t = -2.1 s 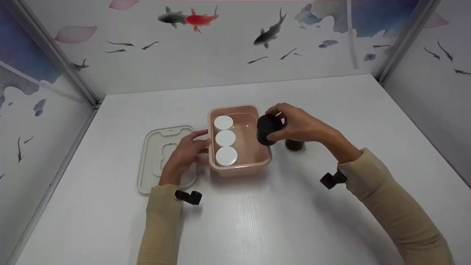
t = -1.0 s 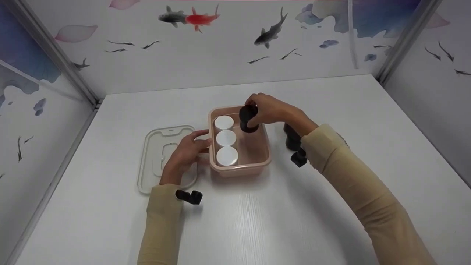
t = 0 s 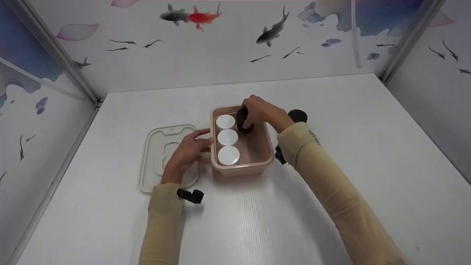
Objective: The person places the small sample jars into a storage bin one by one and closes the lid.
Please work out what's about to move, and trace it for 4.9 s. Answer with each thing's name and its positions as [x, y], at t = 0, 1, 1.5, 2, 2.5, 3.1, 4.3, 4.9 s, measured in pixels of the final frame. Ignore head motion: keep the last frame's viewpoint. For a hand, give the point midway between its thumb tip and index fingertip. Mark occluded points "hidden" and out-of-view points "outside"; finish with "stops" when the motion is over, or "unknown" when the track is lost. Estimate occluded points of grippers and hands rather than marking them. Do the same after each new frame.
small black jar: [302, 140] [302, 140] [302, 140] [302, 140] [302, 140] [302, 140] [302, 137] [295, 129]
right hand: [247, 120] [245, 119] [251, 113] [270, 111] [296, 122] [305, 130] [304, 136] [298, 129]

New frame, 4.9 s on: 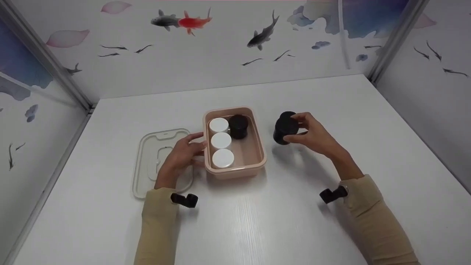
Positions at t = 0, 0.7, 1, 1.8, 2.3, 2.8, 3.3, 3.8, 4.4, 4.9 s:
small black jar: [285, 131] [270, 125] [258, 126] [243, 131] [242, 136] [241, 140] stops
right hand: [291, 130] [274, 123] [263, 123] [245, 132] [244, 136] [245, 140] [244, 140] [252, 129] [277, 116] [288, 113]

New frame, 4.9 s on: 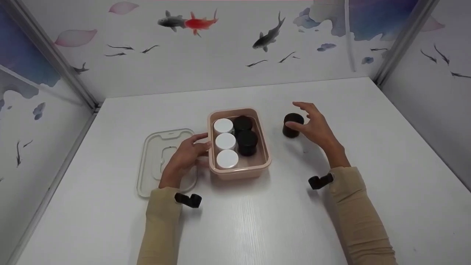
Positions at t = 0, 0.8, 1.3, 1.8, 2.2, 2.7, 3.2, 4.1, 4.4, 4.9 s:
small black jar: [293, 125] [293, 125] [289, 121] [284, 113] [274, 117] [262, 128] [255, 143] [251, 152] [251, 155] [251, 156]
right hand: [292, 115] [295, 121] [291, 116] [286, 108] [275, 113] [263, 125] [255, 140] [250, 154] stops

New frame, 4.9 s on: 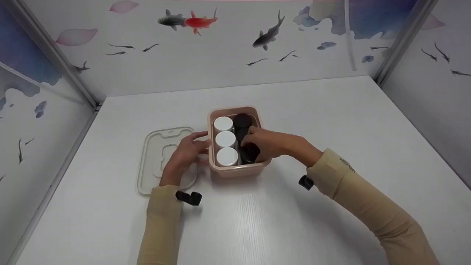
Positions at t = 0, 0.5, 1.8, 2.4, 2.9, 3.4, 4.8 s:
white plastic bin lid: [168, 160] [168, 160] [167, 157] [168, 150] [175, 149] [193, 141] [235, 124]
left hand: [214, 136] [183, 138] [143, 169] [149, 151] [171, 155] [197, 160] [211, 134]
right hand: [251, 155] [224, 135] [192, 167] [182, 151] [177, 128] [196, 125] [264, 107]

